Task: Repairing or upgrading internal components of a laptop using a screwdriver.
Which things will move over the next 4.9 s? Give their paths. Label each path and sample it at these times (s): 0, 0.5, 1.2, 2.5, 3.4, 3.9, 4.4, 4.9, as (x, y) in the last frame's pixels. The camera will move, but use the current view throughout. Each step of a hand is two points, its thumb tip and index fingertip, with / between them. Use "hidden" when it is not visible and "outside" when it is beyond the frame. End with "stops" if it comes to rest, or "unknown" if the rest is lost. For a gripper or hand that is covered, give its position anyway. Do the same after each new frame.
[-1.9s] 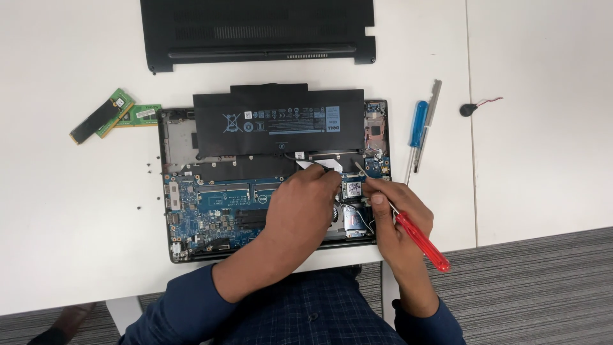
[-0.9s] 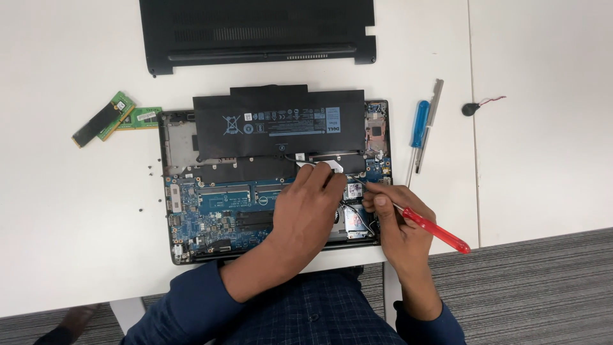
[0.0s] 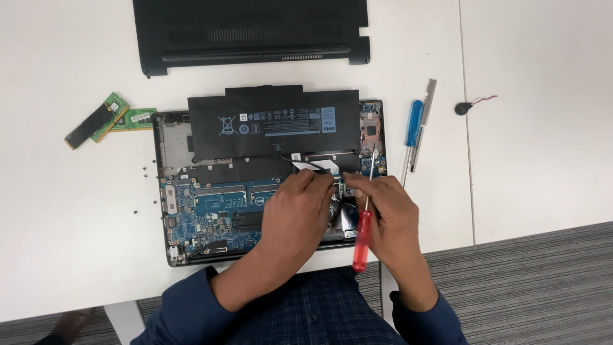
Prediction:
red-handled screwdriver: (365, 217) (360, 213) (367, 207) (414, 208) (401, 206) (386, 204) (366, 191) (360, 186)
thin black and white antenna wires: (344, 202) (343, 199) hidden (356, 204) (359, 208) (354, 204) (348, 201) (344, 199)
left hand: (331, 189)/(329, 185) (326, 190)/(332, 184) (334, 190)/(331, 186) (337, 191)/(334, 185) (345, 195)/(348, 189) (348, 191)/(351, 188) (336, 194)/(339, 188) (333, 199)/(337, 188)
right hand: (358, 192)/(348, 177) (364, 197)/(345, 181) (352, 183)/(346, 180) (382, 194)/(376, 185) (384, 199)/(373, 189) (365, 192)/(368, 185) (361, 189)/(361, 180) (360, 191)/(362, 180)

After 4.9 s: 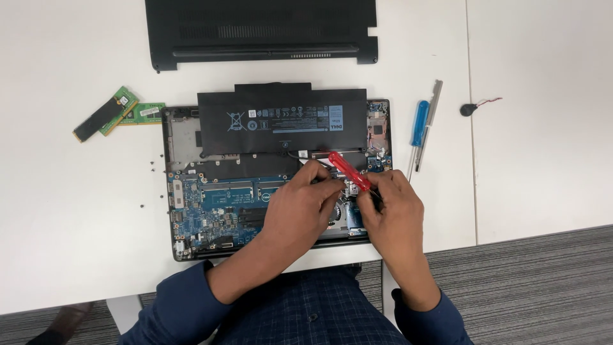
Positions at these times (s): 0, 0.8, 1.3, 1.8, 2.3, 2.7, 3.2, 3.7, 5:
red-handled screwdriver: (364, 184) (361, 184) (361, 184) (359, 184) (353, 185) (352, 201) (356, 206) (355, 204) (356, 209)
left hand: (337, 196)/(341, 186) (339, 188)/(350, 178) (337, 190)/(347, 181) (330, 193)/(339, 183) (304, 184)/(305, 179) (321, 205)/(326, 193) (323, 205)/(327, 199) (323, 203)/(328, 198) (318, 211)/(326, 205)
right hand: (364, 189)/(366, 178) (362, 189)/(364, 179) (360, 188)/(364, 181) (359, 190)/(364, 179) (359, 191)/(361, 177) (359, 199)/(356, 185) (363, 202)/(357, 187) (361, 193)/(358, 182) (370, 203)/(358, 183)

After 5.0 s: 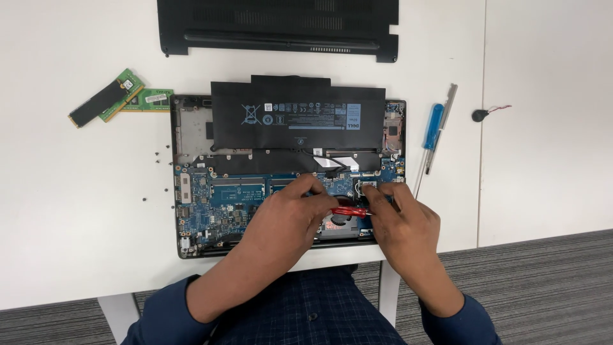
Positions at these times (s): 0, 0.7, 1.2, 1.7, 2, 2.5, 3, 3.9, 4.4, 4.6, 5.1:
red-handled screwdriver: (362, 212) (358, 213) (359, 215) (357, 216) (357, 219) (356, 224) (362, 223) (358, 223) (352, 222) (353, 221) (354, 227)
left hand: (326, 212)/(334, 207) (326, 215)/(333, 211) (332, 219)/(337, 213) (329, 220)/(334, 217) (330, 221)/(335, 218) (332, 221)/(338, 218) (335, 222)/(339, 218) (346, 223)/(345, 201) (346, 223)/(343, 208) (345, 223)/(343, 209) (349, 221)/(351, 203)
right hand: (376, 206)/(366, 186) (375, 208)/(365, 189) (372, 208)/(363, 186) (372, 207)/(366, 189) (373, 211)/(367, 191) (372, 216)/(365, 189) (377, 215)/(361, 190) (372, 215)/(365, 191) (365, 213)/(369, 192) (368, 213)/(372, 192) (366, 221)/(367, 190)

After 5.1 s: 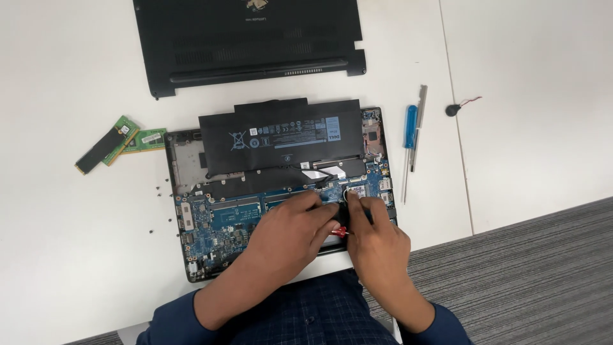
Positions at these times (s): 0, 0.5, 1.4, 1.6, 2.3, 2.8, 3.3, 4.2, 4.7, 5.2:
red-handled screwdriver: (344, 232) (356, 228) (356, 224) (356, 225) (348, 230) (359, 234) (363, 233) (377, 204) (382, 191) (426, 193)
thin black and white antenna wires: (346, 196) (350, 196) (350, 195) (350, 195) (348, 193) (347, 195) (348, 195) hidden hidden (369, 199)
left hand: (334, 226)/(335, 209) (342, 224)/(342, 206) (342, 218)/(341, 203) (342, 218)/(341, 204) (343, 215)/(342, 200) (337, 220)/(346, 201) (346, 221)/(346, 203) (347, 193)/(334, 191) (349, 192)/(334, 192) (344, 193)/(332, 187)
right hand: (356, 225)/(352, 194) (364, 223)/(360, 196) (358, 213)/(358, 191) (364, 218)/(357, 190) (363, 217)/(355, 189) (358, 226)/(353, 194) (360, 225)/(358, 195) (370, 203)/(374, 191) (369, 184)/(378, 179) (410, 185)/(395, 185)

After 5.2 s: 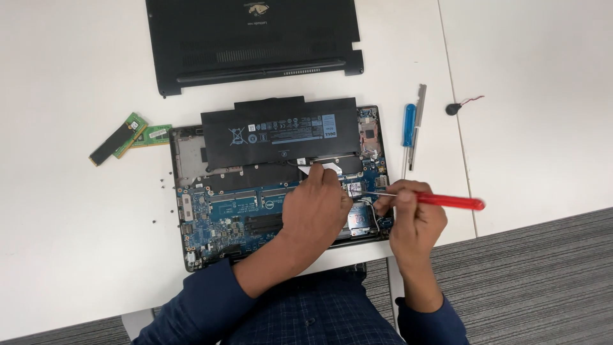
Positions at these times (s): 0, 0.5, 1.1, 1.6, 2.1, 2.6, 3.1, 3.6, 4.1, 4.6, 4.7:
red-handled screwdriver: (421, 197) (410, 201) (388, 239) (385, 244) (384, 242) (392, 239) (392, 237) (394, 238) (394, 238) (398, 236) (391, 229)
right hand: (405, 189)/(390, 189) (388, 187)/(386, 187) (362, 222)/(368, 214) (360, 224)/(364, 219) (365, 224)/(363, 212) (364, 218)/(365, 208) (368, 218)/(370, 212) (371, 216)/(373, 211) (371, 216)/(371, 210) (378, 212)/(378, 201) (373, 204)/(376, 194)

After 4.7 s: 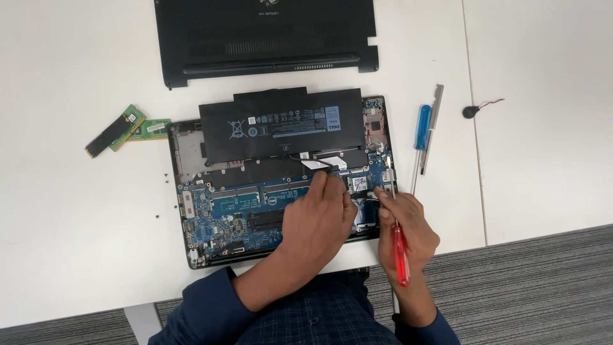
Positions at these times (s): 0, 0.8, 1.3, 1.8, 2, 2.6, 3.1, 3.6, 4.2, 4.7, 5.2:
red-handled screwdriver: (397, 229) (378, 223) (374, 214) (387, 219) (390, 219) (375, 217) (373, 207) (370, 211) (370, 206) stops
thin black and white antenna wires: (364, 197) (362, 196) (365, 194) (371, 196) (374, 196) (368, 200) (363, 195) (360, 190) (354, 190) stops
left hand: (349, 198)/(337, 196) (352, 191)/(342, 193) (355, 203)/(344, 201) (361, 196)/(361, 196) (363, 202)/(365, 201) (364, 205)/(365, 204) (355, 203)/(358, 192) (358, 191)/(358, 194) (341, 189)/(342, 188) (334, 193)/(335, 192) (334, 195)/(336, 189)
right hand: (379, 203)/(383, 193) (358, 204)/(369, 191) (367, 201)/(376, 191) (374, 204)/(384, 196) (378, 204)/(390, 200) (366, 215)/(371, 197) (368, 202)/(370, 184) (363, 204)/(366, 191) (361, 199)/(360, 184) (356, 194)/(359, 182) (355, 194)/(356, 182)

